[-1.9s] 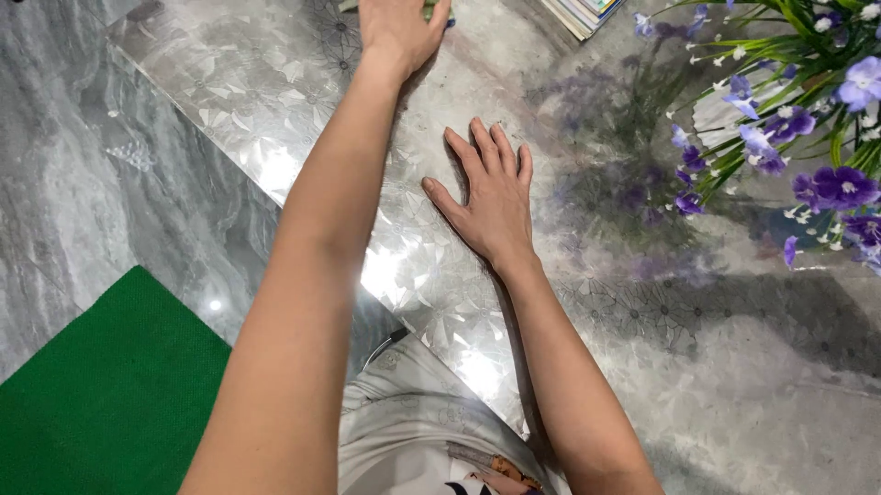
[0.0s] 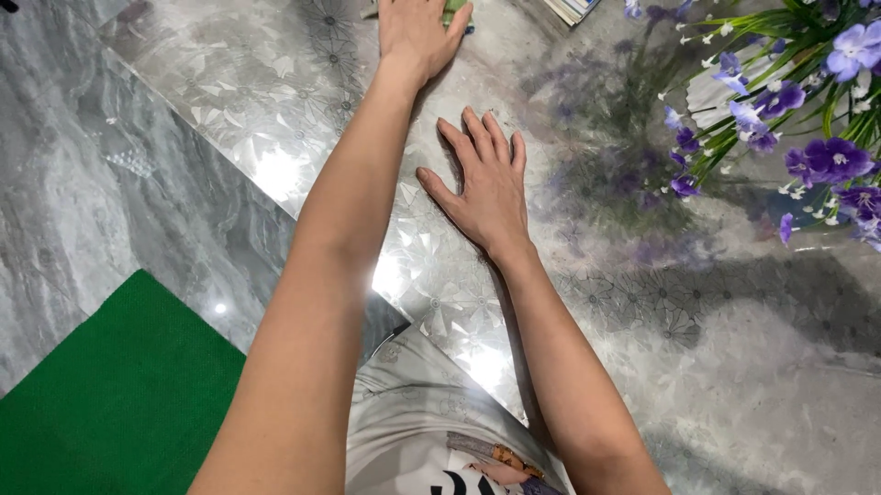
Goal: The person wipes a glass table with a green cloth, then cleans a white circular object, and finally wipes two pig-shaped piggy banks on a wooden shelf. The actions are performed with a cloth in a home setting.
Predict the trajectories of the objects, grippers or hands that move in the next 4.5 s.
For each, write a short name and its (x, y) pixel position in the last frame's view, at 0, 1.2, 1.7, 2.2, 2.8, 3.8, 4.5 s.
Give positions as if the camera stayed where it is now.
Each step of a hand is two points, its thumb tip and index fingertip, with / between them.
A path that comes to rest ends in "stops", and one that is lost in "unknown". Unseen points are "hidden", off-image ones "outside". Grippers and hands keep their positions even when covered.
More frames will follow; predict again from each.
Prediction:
green cloth: (443, 7) (347, 133) (446, 27) (409, 79) (354, 155) (456, 39) (431, 86)
left hand: (469, 9)/outside (400, 160)/(387, 108) (490, 41)/outside unknown
right hand: (420, 171)/(438, 123) (421, 167)/(441, 120) (422, 171)/(460, 107) (425, 168)/(460, 109) (442, 166)/(461, 109) (463, 149)/(498, 110) (473, 145)/(506, 108)

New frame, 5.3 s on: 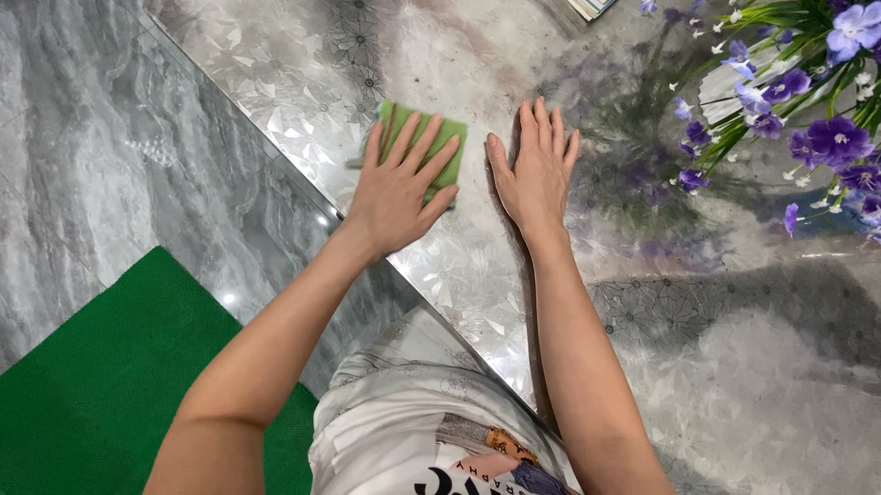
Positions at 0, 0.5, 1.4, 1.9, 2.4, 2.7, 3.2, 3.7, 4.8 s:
green cloth: (417, 153) (505, 61) (417, 176) (428, 170) (519, 79) (518, 77) (447, 174) (420, 207) (504, 91)
left hand: (460, 188)/(461, 139) (541, 96)/(548, 52) (452, 215)/(456, 165) (469, 206)/(472, 160) (543, 118)/(559, 75) (550, 113)/(557, 71) (477, 216)/(484, 164) (460, 242)/(461, 193) (539, 125)/(544, 79)
right hand: (493, 137)/(524, 103) (514, 131)/(547, 96) (523, 124)/(550, 95) (529, 120)/(554, 89) (532, 123)/(562, 92) (536, 123)/(573, 94) (523, 131)/(557, 99) (520, 142)/(535, 112) (544, 149)/(552, 112)

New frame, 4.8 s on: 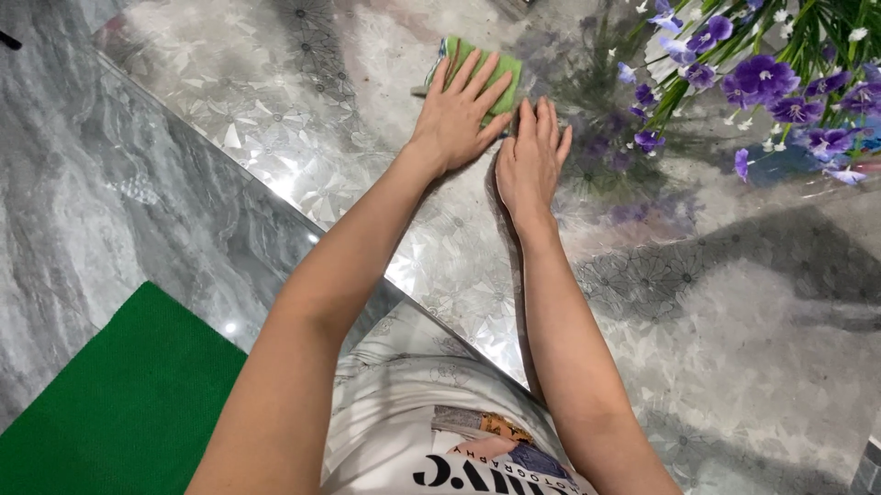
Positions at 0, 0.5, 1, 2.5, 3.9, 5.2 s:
green cloth: (474, 84) (408, 200) (430, 182) (418, 234) (494, 149) (542, 128)
left hand: (510, 116)/(513, 69) (447, 239)/(447, 189) (470, 218)/(472, 171) (452, 275)/(459, 220) (525, 189)/(533, 140) (563, 170)/(579, 128)
right hand: (517, 139)/(523, 102) (511, 137)/(522, 103) (516, 140)/(528, 104) (528, 133)/(549, 104) (546, 127)/(563, 106) (580, 130)/(593, 109)

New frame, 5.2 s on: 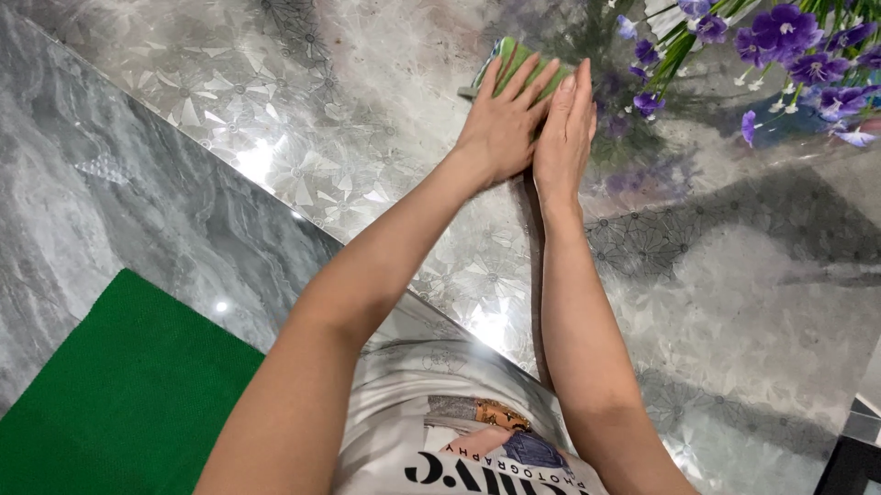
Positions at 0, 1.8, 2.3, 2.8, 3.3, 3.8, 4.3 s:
green cloth: (526, 85) hidden (199, 92) (322, 187) (247, 133) (137, 41) hidden
right hand: (569, 86)/(582, 59) (488, 110)/(495, 82) (487, 113)/(493, 88) (482, 111)/(490, 84) (486, 112)/(494, 80) (489, 115)/(499, 82) (490, 119)/(505, 85)

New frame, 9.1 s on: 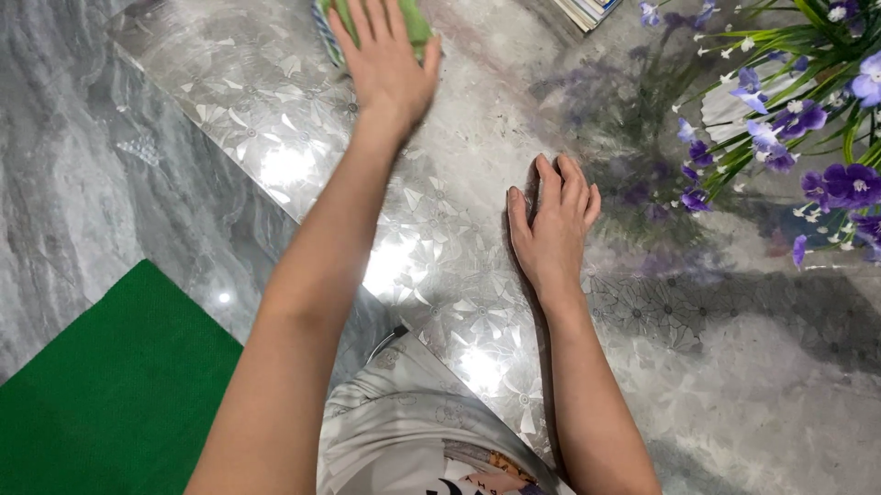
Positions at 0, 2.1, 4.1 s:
right hand: (517, 192)/(538, 161) (528, 200)/(551, 165) (373, 203)/(382, 149)

